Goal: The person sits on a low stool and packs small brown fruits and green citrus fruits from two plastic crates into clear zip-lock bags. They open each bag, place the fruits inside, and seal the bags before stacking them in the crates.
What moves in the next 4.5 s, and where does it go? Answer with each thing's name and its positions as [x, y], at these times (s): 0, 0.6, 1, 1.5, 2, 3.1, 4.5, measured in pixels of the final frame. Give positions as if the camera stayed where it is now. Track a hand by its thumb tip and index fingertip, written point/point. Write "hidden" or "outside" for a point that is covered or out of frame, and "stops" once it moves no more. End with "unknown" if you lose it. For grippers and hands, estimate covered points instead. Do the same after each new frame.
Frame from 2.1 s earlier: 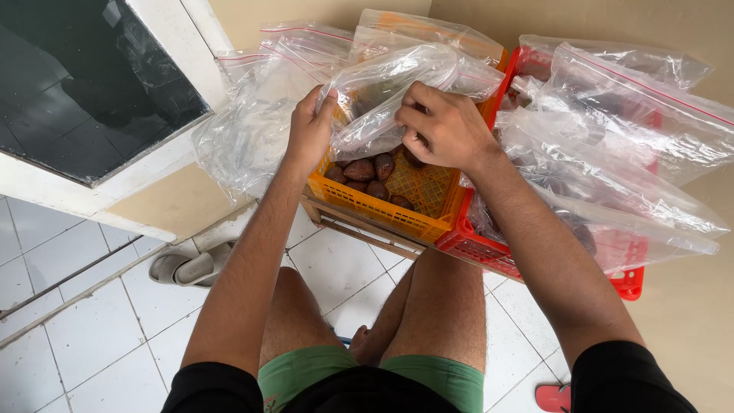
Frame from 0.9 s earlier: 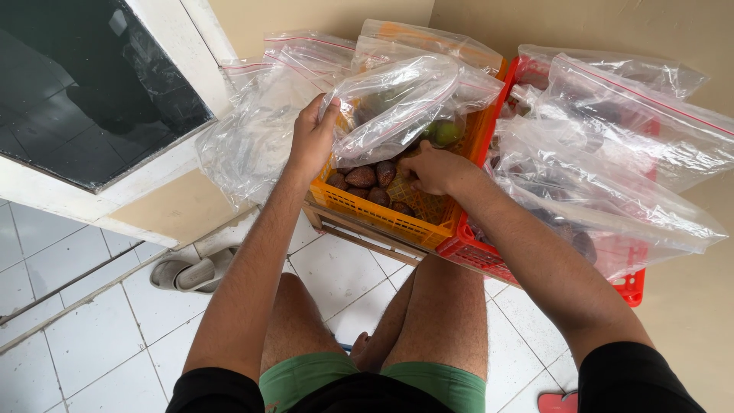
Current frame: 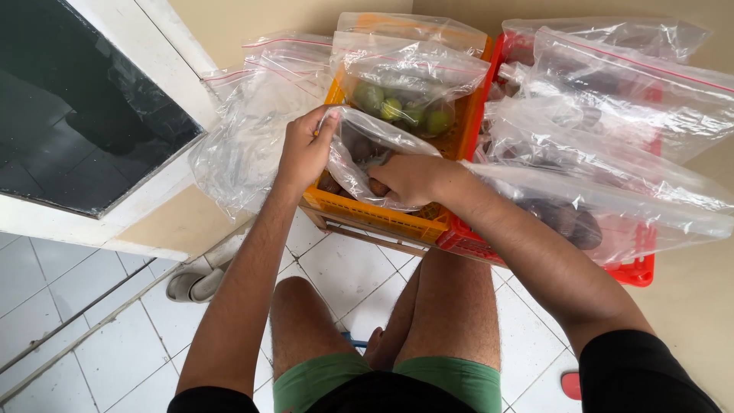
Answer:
clear zip-lock bag: [378, 155] [415, 155] [406, 151] [405, 155] [406, 166] [407, 165] [402, 148]
small brown fruit: hidden hidden hidden hidden [374, 125] [393, 95] hidden
left hand: [331, 115]/[346, 113] [400, 145]/[393, 153] [391, 151]/[381, 135] [379, 156]/[387, 128] [381, 166]/[386, 145] [387, 162]/[386, 142] [383, 166]/[385, 112]
right hand: [386, 200]/[380, 187] [427, 161]/[426, 147] [429, 147]/[428, 144] [429, 153]/[437, 154] [430, 169]/[435, 169] [391, 114]/[393, 85] [428, 144]/[426, 149]

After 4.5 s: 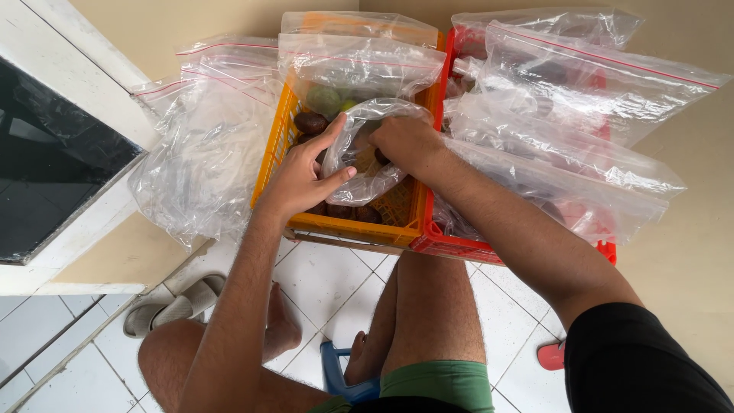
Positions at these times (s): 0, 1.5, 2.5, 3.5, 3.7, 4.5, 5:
clear zip-lock bag: [367, 155] [369, 158] [367, 177] [372, 176] [371, 168] [358, 159] [362, 150]
small brown fruit: hidden hidden hidden hidden [328, 102] [368, 165] hidden
left hand: [350, 178]/[346, 120] [346, 158]/[346, 118] [336, 185]/[355, 158] [333, 186]/[352, 158] [331, 184]/[358, 150] [312, 175]/[327, 136] [312, 169]/[326, 132]
right hand: [392, 147]/[391, 152] [391, 156]/[390, 156] [359, 156]/[382, 156] [345, 138]/[335, 125] [331, 112]/[331, 105] [365, 167]/[365, 142] [381, 166]/[386, 135]

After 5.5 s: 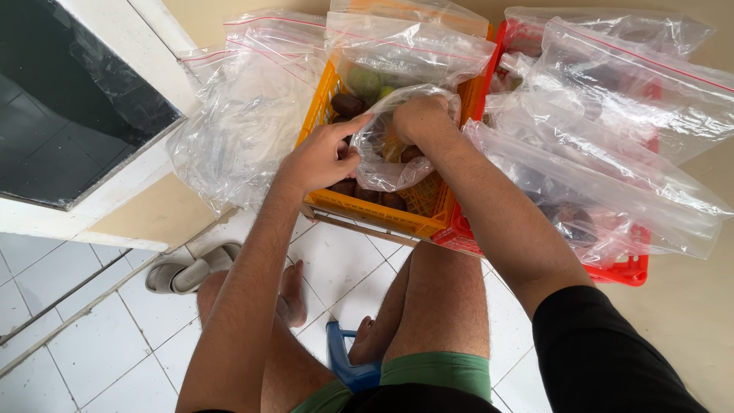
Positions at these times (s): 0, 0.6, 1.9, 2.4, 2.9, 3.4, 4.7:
clear zip-lock bag: [398, 140] [401, 165] [393, 147] [395, 140] [400, 142] [400, 140] [405, 139]
small brown fruit: hidden [371, 113] [391, 150] hidden hidden hidden hidden
left hand: [352, 151]/[369, 116] [367, 171]/[384, 152] [347, 139]/[358, 118] [346, 136]/[359, 112] [358, 152]/[377, 115] [353, 149]/[374, 108] [356, 153]/[381, 113]
right hand: [412, 129]/[416, 128] [368, 113]/[357, 116] [384, 160]/[388, 145] [396, 159]/[403, 137] [421, 147]/[428, 144] [434, 132]/[425, 129] [445, 142]/[436, 135]

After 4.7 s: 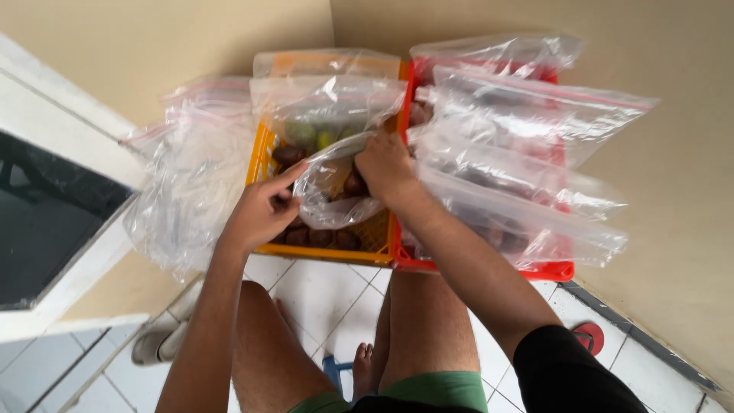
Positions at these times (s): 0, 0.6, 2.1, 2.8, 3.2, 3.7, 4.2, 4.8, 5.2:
clear zip-lock bag: [341, 180] [341, 178] [344, 205] [337, 191] [336, 194] [335, 193] [335, 186] [334, 183] [318, 179]
small dark brown fruit: [287, 154] [287, 154] [287, 155] [320, 200] [354, 200] hidden hidden hidden hidden
left hand: [294, 205]/[309, 165] [300, 206]/[314, 172] [310, 221]/[322, 200] [288, 204]/[302, 178] [290, 203]/[305, 175] [289, 203]/[304, 173] [289, 197]/[298, 163] [295, 202]/[298, 194] [252, 178]/[247, 149]
right hand: [381, 175]/[372, 168] [383, 170]/[358, 150] [293, 162]/[281, 155] [317, 214]/[302, 205] [362, 213]/[350, 206] [371, 204]/[371, 200] [347, 205]/[352, 200] [372, 145]/[367, 151] [370, 164]/[360, 134]

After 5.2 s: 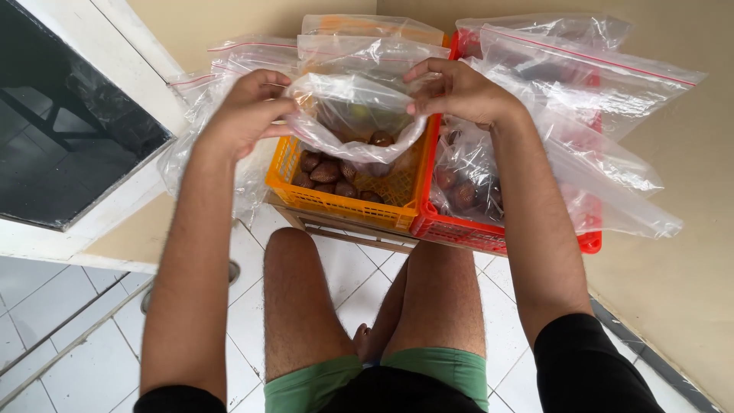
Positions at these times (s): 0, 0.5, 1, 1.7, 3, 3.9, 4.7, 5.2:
clear zip-lock bag: [358, 124] [365, 120] [358, 141] [360, 150] [365, 157] [370, 165] [369, 160] [378, 154]
left hand: [296, 112]/[295, 86] [314, 114]/[311, 99] [279, 110]/[273, 103] [281, 122]/[269, 116] [280, 141]/[272, 146] [306, 130]/[307, 139] [263, 110]/[253, 118] [301, 135]/[308, 127]
right hand: [411, 114]/[404, 86] [422, 104]/[415, 93] [441, 116]/[432, 89] [458, 117]/[445, 101] [474, 120]/[463, 105] [444, 145]/[441, 124] [516, 121]/[509, 89] [470, 137]/[462, 116]

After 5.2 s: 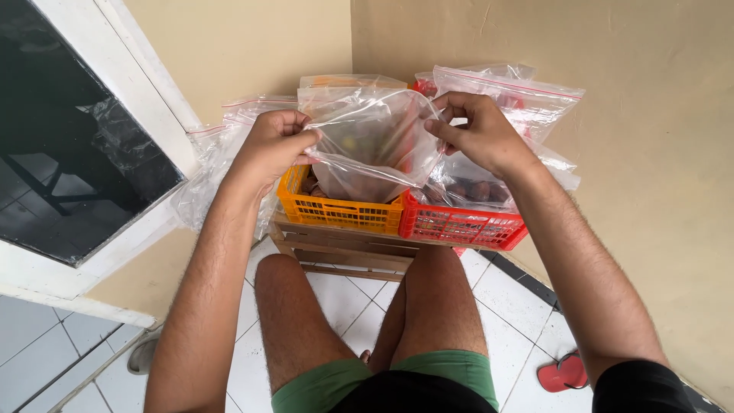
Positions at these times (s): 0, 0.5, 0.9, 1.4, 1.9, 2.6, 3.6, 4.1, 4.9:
clear zip-lock bag: [369, 147] [371, 145] [362, 158] [367, 154] [355, 116] [351, 127] [376, 158] [371, 162] [366, 163]
left hand: [314, 137]/[318, 132] [318, 148]/[312, 145] [276, 136]/[284, 130] [287, 120]/[316, 140] [265, 55]/[266, 52] [264, 87]/[279, 83] [329, 153]/[329, 149] [325, 149]/[319, 145] [320, 149]/[318, 143]
right hand: [431, 127]/[424, 117] [452, 123]/[439, 113] [460, 123]/[447, 110] [494, 123]/[464, 129] [446, 58]/[456, 56] [427, 81]/[437, 69] [430, 160]/[429, 154] [433, 164]/[431, 159] [433, 167]/[430, 162]

